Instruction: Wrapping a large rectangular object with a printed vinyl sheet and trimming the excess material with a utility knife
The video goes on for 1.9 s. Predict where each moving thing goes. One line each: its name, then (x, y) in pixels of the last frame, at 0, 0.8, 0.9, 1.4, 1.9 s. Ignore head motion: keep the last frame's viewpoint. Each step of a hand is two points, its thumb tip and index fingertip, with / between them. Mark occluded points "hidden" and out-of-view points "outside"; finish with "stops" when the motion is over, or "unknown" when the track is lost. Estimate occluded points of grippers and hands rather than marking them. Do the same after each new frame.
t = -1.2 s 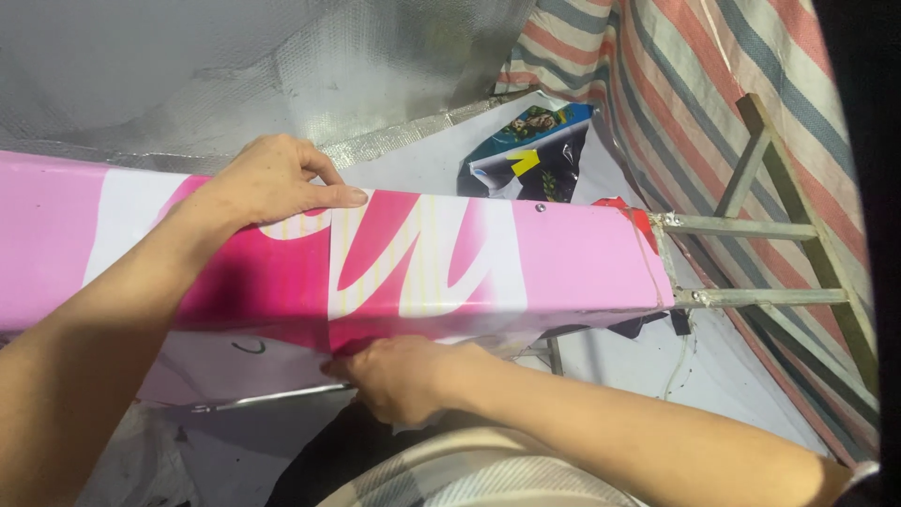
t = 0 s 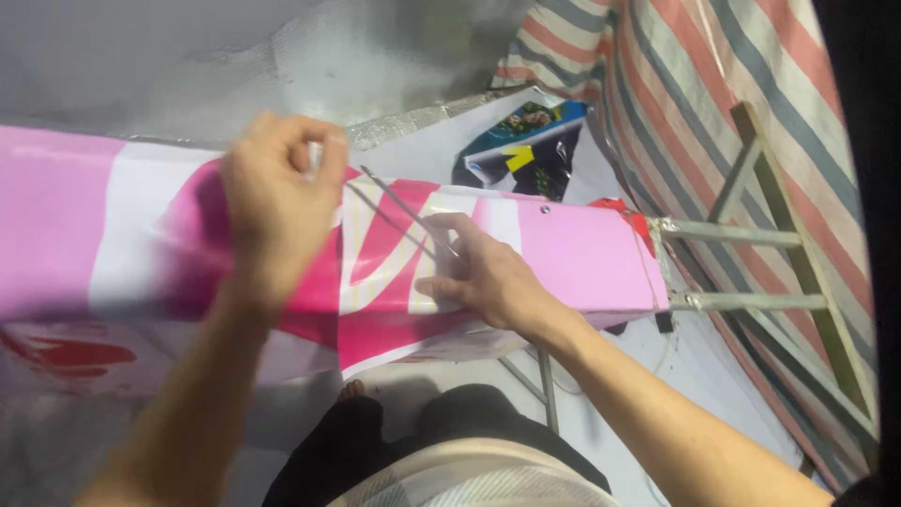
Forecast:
thin metal rod tool: (415, 218) (450, 226) (478, 242) (428, 454) outside
left hand: (336, 145)/(339, 147) (293, 283)/(299, 293) (268, 294)/(272, 294) (411, 416)/(413, 415) outside/(353, 500)
right hand: (421, 292)/(432, 227) (471, 296)/(465, 242) (494, 309)/(485, 265) (471, 502)/outside outside

